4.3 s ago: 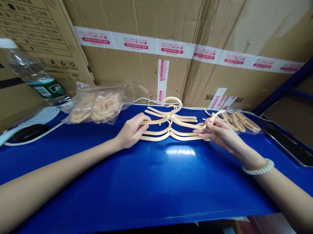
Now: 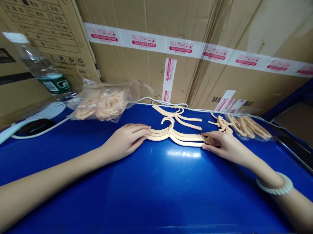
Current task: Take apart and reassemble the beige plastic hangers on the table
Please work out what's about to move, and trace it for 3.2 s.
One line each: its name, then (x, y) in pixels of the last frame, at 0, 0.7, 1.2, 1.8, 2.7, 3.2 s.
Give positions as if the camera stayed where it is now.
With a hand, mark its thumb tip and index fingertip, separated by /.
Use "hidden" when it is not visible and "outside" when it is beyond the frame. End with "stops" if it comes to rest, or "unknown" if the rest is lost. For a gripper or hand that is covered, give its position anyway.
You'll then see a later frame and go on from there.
beige plastic hanger: (175, 115) (175, 115) (175, 115) (175, 115) (185, 119) (188, 108)
left hand: (145, 137)/(152, 133) (144, 138)/(152, 133) (143, 139)/(146, 138) (144, 141)/(151, 138) (144, 142)/(153, 139) (144, 134)/(145, 112)
right hand: (202, 145)/(202, 138) (212, 130)/(210, 126) (213, 128)/(218, 132) (202, 139)/(193, 134) (212, 129)/(215, 132) (218, 129)/(225, 134)

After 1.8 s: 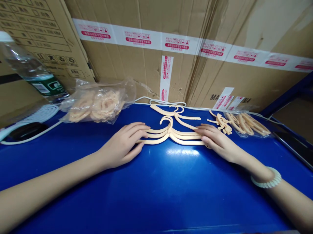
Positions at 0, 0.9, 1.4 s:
beige plastic hanger: (175, 114) (184, 118) (186, 107)
left hand: (142, 142)/(149, 139) (142, 143)/(151, 140) (141, 135)/(141, 113)
right hand: (202, 138)/(192, 133) (211, 128)/(214, 130) (217, 127)/(225, 132)

